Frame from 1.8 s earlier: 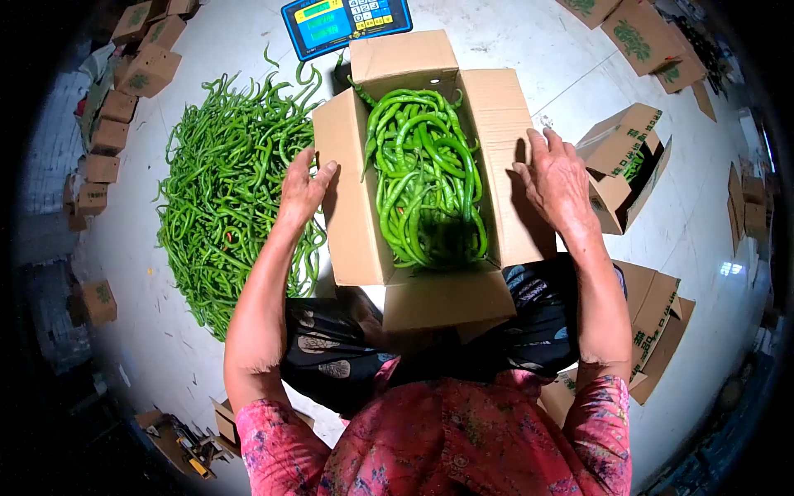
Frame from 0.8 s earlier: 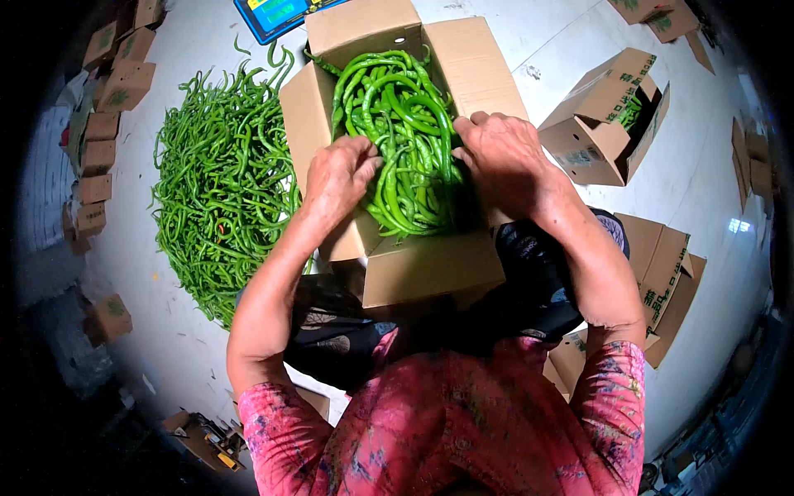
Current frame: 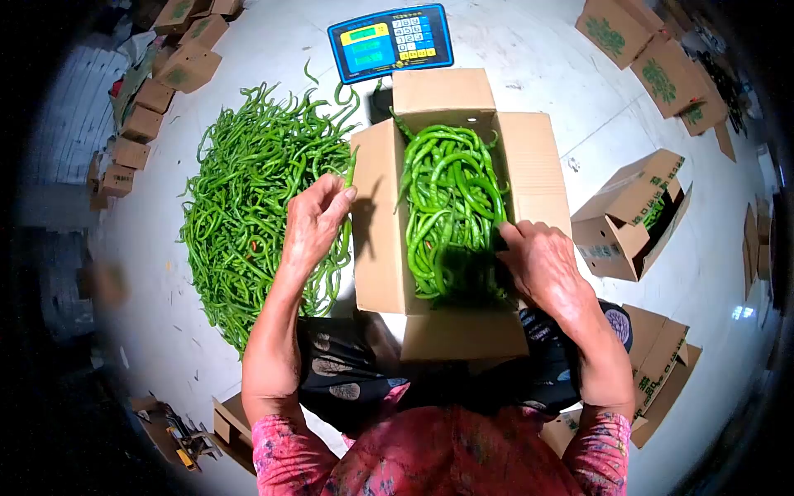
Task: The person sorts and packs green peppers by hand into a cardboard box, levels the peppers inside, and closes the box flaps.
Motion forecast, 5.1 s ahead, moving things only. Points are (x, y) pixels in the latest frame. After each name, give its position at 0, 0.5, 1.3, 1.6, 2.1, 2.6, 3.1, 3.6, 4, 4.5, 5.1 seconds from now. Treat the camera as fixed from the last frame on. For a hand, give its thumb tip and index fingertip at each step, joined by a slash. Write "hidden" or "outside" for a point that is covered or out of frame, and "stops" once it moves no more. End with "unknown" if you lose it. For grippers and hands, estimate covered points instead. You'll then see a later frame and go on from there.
slender green pepper: (349, 198) (328, 208) (363, 235) (393, 246) (435, 257) hidden hidden hidden hidden hidden hidden
thick hooked green pepper: hidden hidden hidden hidden hidden (433, 223) (363, 231) (364, 259) (362, 263) (359, 258) (413, 269)
left hand: (352, 193)/(343, 203) (328, 205)/(318, 211) (372, 216)/(357, 224) (404, 229)/(388, 229) (439, 249)/(428, 236) (430, 230)/(426, 213) (359, 184)/(365, 170) (369, 210)/(386, 199) (370, 216)/(390, 202) (371, 208)/(386, 199) (432, 224)/(438, 216)
right hand: (512, 255)/(516, 243) (499, 265)/(499, 242) (505, 257)/(504, 246) (517, 246)/(519, 239) (531, 227)/(540, 219) (528, 235)/(537, 225) (517, 243)/(525, 235) (506, 252)/(513, 240) (503, 256)/(505, 235) (503, 254)/(506, 242) (503, 258)/(508, 246)

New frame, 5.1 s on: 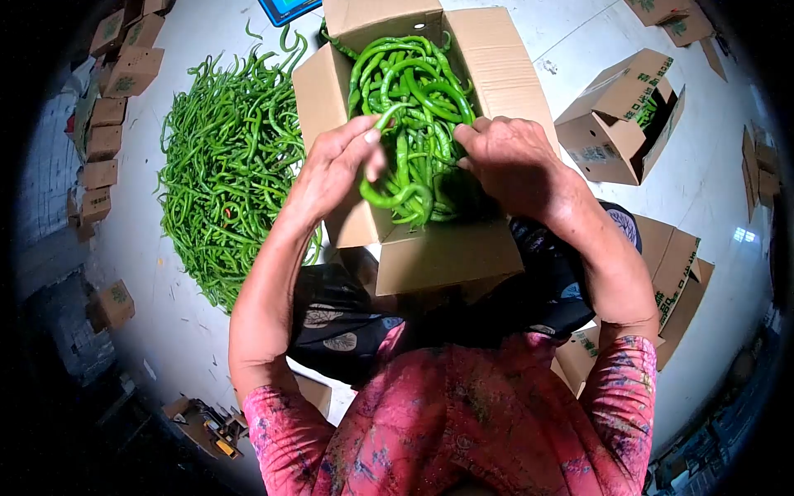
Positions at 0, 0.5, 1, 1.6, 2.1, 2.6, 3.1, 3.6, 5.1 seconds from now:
thick hooked green pepper: (370, 190) (416, 169) hidden hidden hidden hidden hidden hidden hidden
left hand: (378, 134)/(388, 125) (419, 184)/(417, 174) (383, 191)/(386, 184) (296, 152)/(291, 134) (326, 95)/(322, 78) (343, 32)/(334, 32) (342, 83)/(350, 75) (416, 63)/(421, 57) (311, 169)/(309, 154)
right hand: (474, 160)/(477, 145) (479, 155)/(482, 141) (480, 153)/(482, 139) (435, 199)/(429, 194) (436, 194)/(430, 188) (480, 159)/(473, 151) (522, 109)/(525, 102) (530, 100)/(533, 83) (500, 112)/(505, 115)

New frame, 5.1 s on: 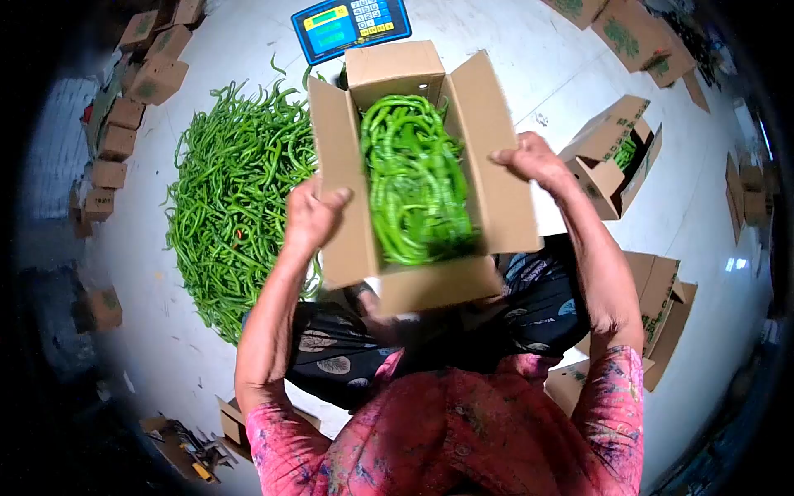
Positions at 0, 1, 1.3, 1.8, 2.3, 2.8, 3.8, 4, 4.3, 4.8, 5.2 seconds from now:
plump green pepper: hidden hidden hidden hidden hidden hidden hidden hidden hidden (460, 207) (444, 183)
left hand: (342, 191)/(340, 179) (334, 188)/(333, 176) (329, 193)/(325, 181) (340, 183)/(339, 172) (333, 194)/(333, 180) (336, 196)/(334, 184) (418, 226)/(411, 227) (433, 173)/(432, 161) (438, 171)/(453, 161) (430, 193)/(437, 186) (413, 169)/(434, 152)
right hand: (498, 156)/(502, 159) (496, 155)/(501, 163) (479, 157)/(488, 167) (493, 167)/(503, 182) (492, 147)/(503, 162) (492, 162)/(512, 169) (503, 143)/(507, 128) (501, 147)/(505, 137) (505, 153)/(506, 139) (510, 152)/(513, 140) (499, 157)/(503, 143)

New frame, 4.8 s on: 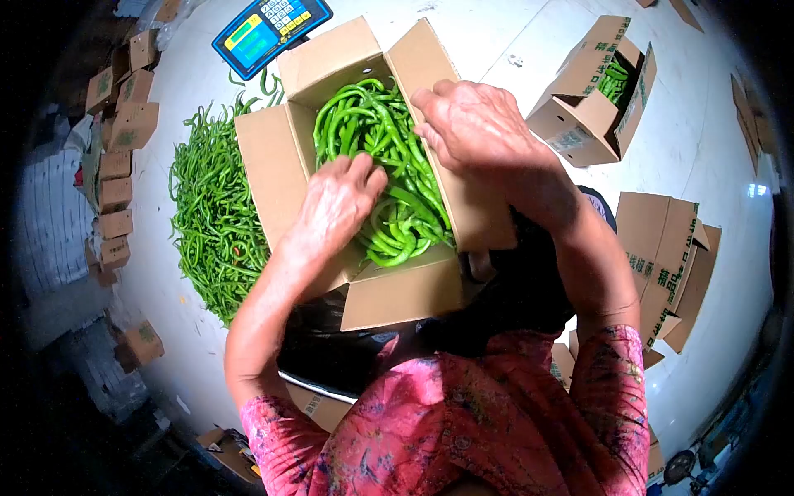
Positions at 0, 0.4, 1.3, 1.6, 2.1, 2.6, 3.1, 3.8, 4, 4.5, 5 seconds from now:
plump green pepper: (399, 195) (372, 176) hidden hidden hidden hidden hidden hidden hidden hidden hidden
left hand: (363, 189)/(368, 179) (336, 170)/(349, 147) (407, 154)/(404, 148) (407, 167)/(408, 155) (341, 125)/(328, 116) (317, 122)/(312, 119) (354, 148)/(361, 129) (387, 179)/(368, 165) (392, 169)/(376, 159) (341, 204)/(338, 212) (319, 215)/(316, 204)
right hand: (430, 123)/(431, 107) (419, 132)/(423, 113) (421, 118)/(423, 96) (418, 129)/(425, 114) (389, 201)/(386, 190) (387, 164)/(382, 164) (405, 123)/(388, 101) (407, 155)/(396, 133) (411, 147)/(397, 120) (403, 123)/(392, 97) (389, 192)/(375, 168)

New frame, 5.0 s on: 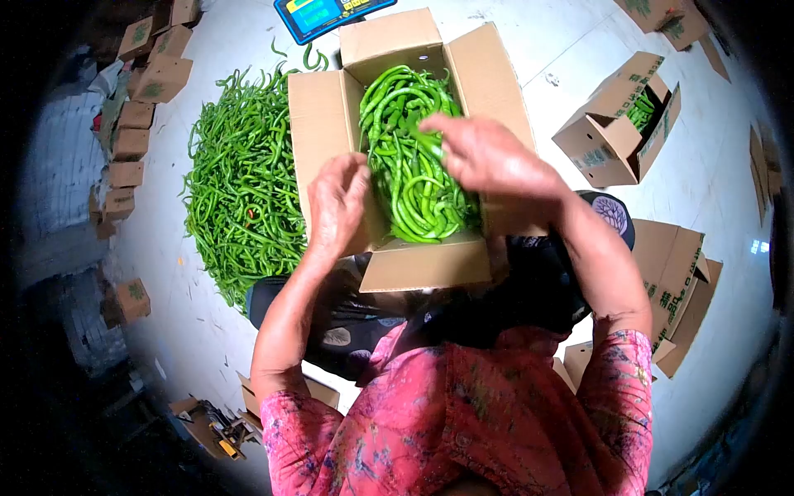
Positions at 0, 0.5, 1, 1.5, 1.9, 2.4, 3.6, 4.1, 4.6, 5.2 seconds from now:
long green pepper: hidden (384, 85) (393, 82) (390, 77) (390, 80) (388, 63) (389, 74) stops
left hand: (365, 173)/(362, 163) (392, 119)/(383, 115) (377, 98)/(373, 98) (391, 108)/(388, 100) (390, 106)/(389, 102) (363, 77)/(369, 72) (413, 157)/(413, 134) (433, 206)/(435, 195) (432, 216)/(433, 203) (417, 210)/(417, 191)
right hand: (444, 158)/(434, 136) (424, 212)/(425, 209) (433, 210)/(432, 205) (433, 206)/(429, 200) (441, 206)/(419, 186) (441, 212)/(426, 196) (480, 200)/(471, 183) (495, 191)/(476, 158) (481, 168)/(472, 150) (482, 186)/(471, 162)

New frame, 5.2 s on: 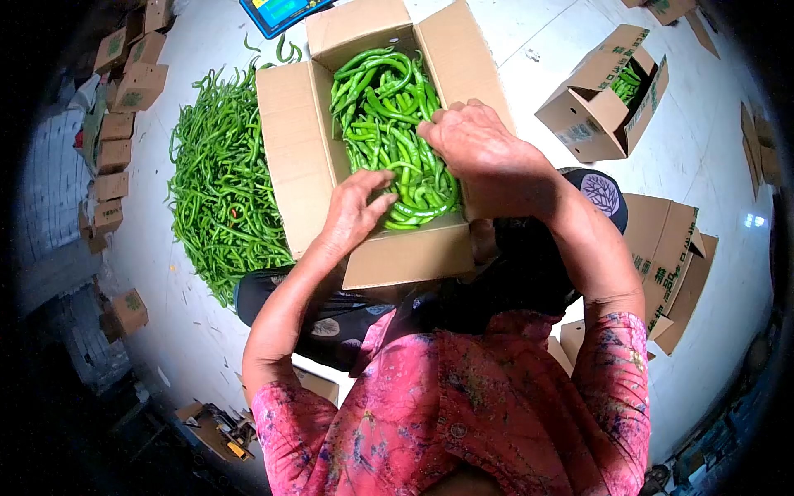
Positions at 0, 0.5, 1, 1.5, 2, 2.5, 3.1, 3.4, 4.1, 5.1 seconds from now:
cardboard box of green peppers: (388, 143) (388, 143) (391, 132) (393, 125) (398, 138) (397, 137) (392, 136) (389, 133) (401, 128) (396, 129)
left hand: (394, 197)/(392, 177) (408, 184)/(407, 176) (341, 129)/(338, 120) (309, 12)/(294, 23) (355, 71)/(342, 57) (391, 95)/(369, 69) (384, 98)/(367, 69) (330, 102)/(318, 84) (390, 138)/(356, 104) (390, 128)/(351, 97)
right hand: (459, 167)/(444, 144) (452, 183)/(427, 157) (397, 268)/(401, 258) (406, 212)/(404, 205) (407, 211)/(402, 192) (422, 204)/(416, 188) (424, 144)/(424, 118) (410, 166)/(433, 103) (405, 164)/(449, 93) (461, 119)/(466, 133)

